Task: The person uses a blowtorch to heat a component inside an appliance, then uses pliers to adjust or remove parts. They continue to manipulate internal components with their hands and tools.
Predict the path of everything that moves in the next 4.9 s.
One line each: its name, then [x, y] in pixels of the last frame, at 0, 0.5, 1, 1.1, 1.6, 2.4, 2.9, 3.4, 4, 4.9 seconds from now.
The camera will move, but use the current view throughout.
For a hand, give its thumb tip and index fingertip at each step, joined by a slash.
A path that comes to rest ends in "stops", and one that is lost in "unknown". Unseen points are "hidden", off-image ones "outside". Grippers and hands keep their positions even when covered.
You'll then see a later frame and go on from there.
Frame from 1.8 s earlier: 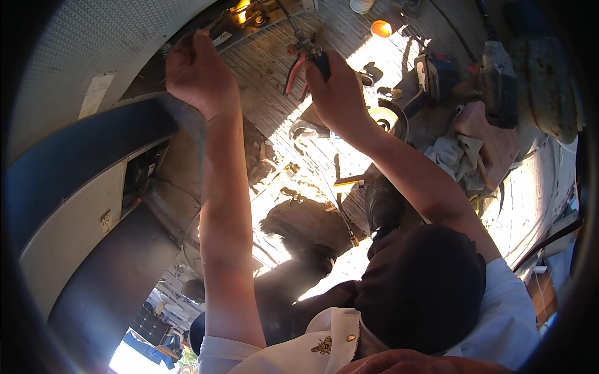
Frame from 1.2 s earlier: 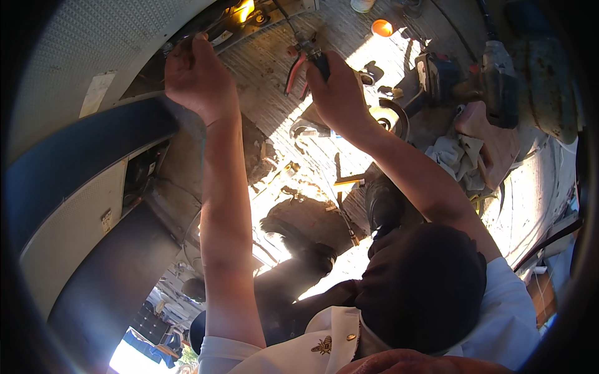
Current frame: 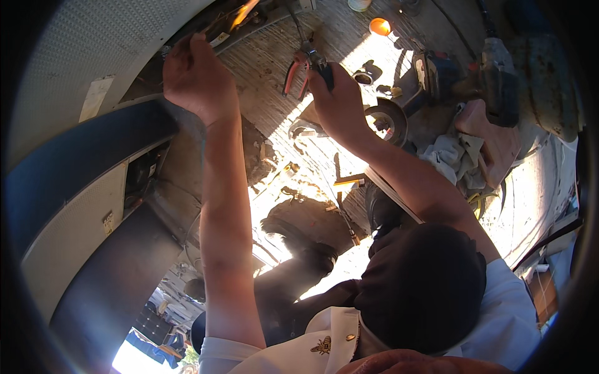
gas brazing torch: [312, 55] [305, 66] [290, 70] stops
thin brazing rod: [215, 24] hidden hidden hidden hidden [231, 59] [232, 53] [233, 47] stops
left hand: [196, 37]/[199, 36] [207, 78]/[206, 78] [216, 92]/[219, 94] [219, 99]/[222, 101] [240, 99]/[245, 94] [231, 75]/[232, 79] [232, 69]/[232, 73] [232, 65]/[234, 68] stops
right hand: [312, 74]/[317, 80] [299, 76]/[298, 97] [284, 77]/[273, 88] [283, 77]/[272, 88] [281, 77]/[273, 88] [281, 78]/[278, 91] [281, 79]/[276, 90] [283, 77]/[277, 90] [284, 77]/[279, 91] [284, 77]/[275, 89]

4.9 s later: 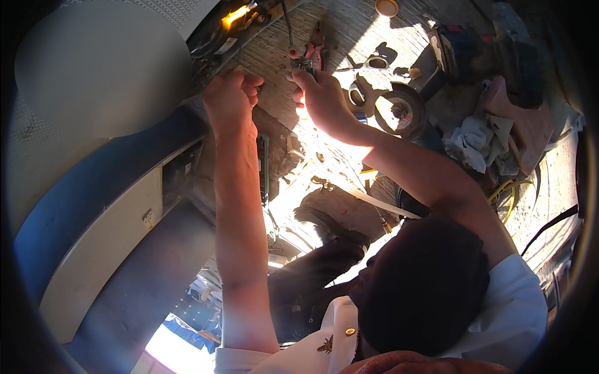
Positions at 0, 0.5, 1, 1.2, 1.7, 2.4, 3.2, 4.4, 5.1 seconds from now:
gas brazing torch: [300, 62] [302, 62] [303, 62] [310, 65] [349, 74] [356, 72] [368, 63] [334, 3] outside
thin brazing rod: [239, 50] [238, 49] [237, 50] [235, 54] [237, 63] [240, 77] [243, 75] [205, 79] [212, 75]
left hand: [243, 67]/[243, 70] [242, 67]/[242, 70] [240, 66]/[240, 70] [240, 71]/[241, 74] [239, 87]/[244, 94] [230, 93]/[227, 98] [227, 88]/[224, 89] [205, 92]/[205, 87] [214, 92]/[211, 86]
right hand: [295, 71]/[290, 83] [295, 71]/[289, 82] [297, 71]/[291, 83] [304, 74]/[302, 88] [344, 90]/[345, 107] [351, 86]/[352, 100] [374, 86]/[384, 95] [345, 20]/[374, 28] [321, 11]/[351, 15]

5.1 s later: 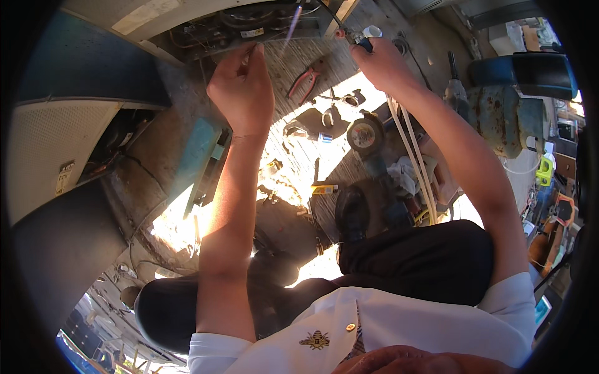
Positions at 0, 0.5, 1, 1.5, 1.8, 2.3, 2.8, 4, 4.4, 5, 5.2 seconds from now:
gas brazing torch: [351, 36] [342, 25] [340, 23] [336, 27] stops
thin brazing rod: [267, 38] [275, 25] [284, 25] hidden hidden hidden [286, 50] [289, 39] stops
left hand: [257, 51]/[254, 46] [264, 32]/[260, 29] [272, 28]/[269, 27] [250, 88]/[245, 91] [250, 97]/[243, 100] [252, 105]/[247, 109] [285, 65]/[291, 73] [288, 53]/[293, 61] [286, 54]/[292, 62] [288, 48]/[293, 56] [286, 49]/[291, 57]
right hand: [352, 48]/[362, 60] [346, 37]/[360, 50] [342, 29]/[358, 42] [351, 27]/[358, 33] [349, 28]/[354, 33] [355, 28]/[357, 38] [356, 29]/[361, 42] [350, 30]/[355, 37] [350, 33]/[350, 37] [349, 32]/[357, 36] [350, 30]/[355, 35]

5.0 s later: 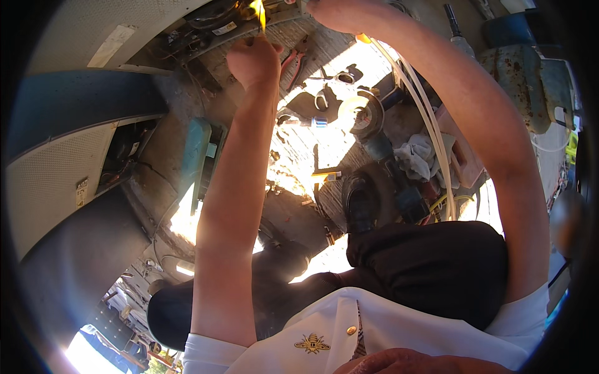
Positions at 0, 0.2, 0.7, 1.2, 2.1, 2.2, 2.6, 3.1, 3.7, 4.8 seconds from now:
gas brazing torch: [302, 4] [304, 4] [304, 4] [305, 3] [313, 2] [314, 1] [318, 1] [325, 6] [375, 67] [354, 76]
thin brazing rod: [258, 23] [259, 24] [259, 24] [258, 22] [260, 23] [257, 23] [257, 26] [262, 32] [258, 87] [258, 88]
left hand: [261, 36]/[269, 43] [260, 37]/[268, 44] [260, 36]/[271, 44] [258, 36]/[269, 45] [260, 35]/[270, 42] [259, 36]/[269, 42] [259, 38]/[268, 43] [262, 45]/[264, 52] [257, 101]/[260, 109] [261, 100]/[254, 99]
right hand: [316, 3]/[330, 6] [317, 2]/[328, 6] [318, 2]/[328, 6] [318, 7]/[331, 10] outside/[330, 3] outside/[330, 3] outside/[329, 3] [331, 17]/[346, 22] [369, 81]/[374, 88] [349, 88]/[350, 96]

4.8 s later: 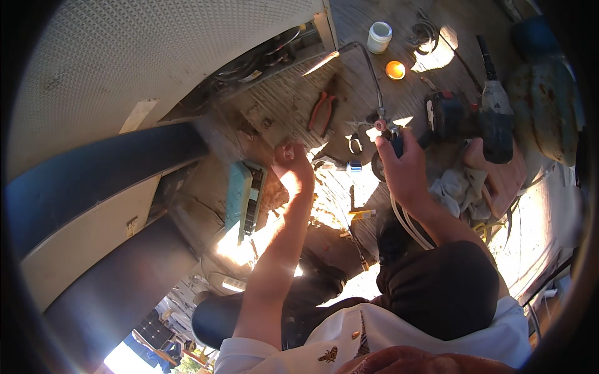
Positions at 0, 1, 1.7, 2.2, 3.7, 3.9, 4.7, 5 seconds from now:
gas brazing torch: [385, 123] [370, 126] [390, 158] [446, 182] hidden hidden hidden hidden
left hand: [297, 143]/[290, 141] [367, 140]/[360, 132] [388, 176]/[380, 172] [426, 214]/[430, 203] [305, 266]/[302, 250] [301, 268]/[294, 254] [270, 243]/[268, 243] [283, 287]/[292, 286]
right hand: [380, 138]/[382, 144] [368, 145]/[372, 144] [389, 180]/[397, 175] [446, 203]/[455, 192] [491, 85]/[501, 72] [525, 128]/[528, 112] [347, 273]/[338, 269] [322, 307]/[309, 302]

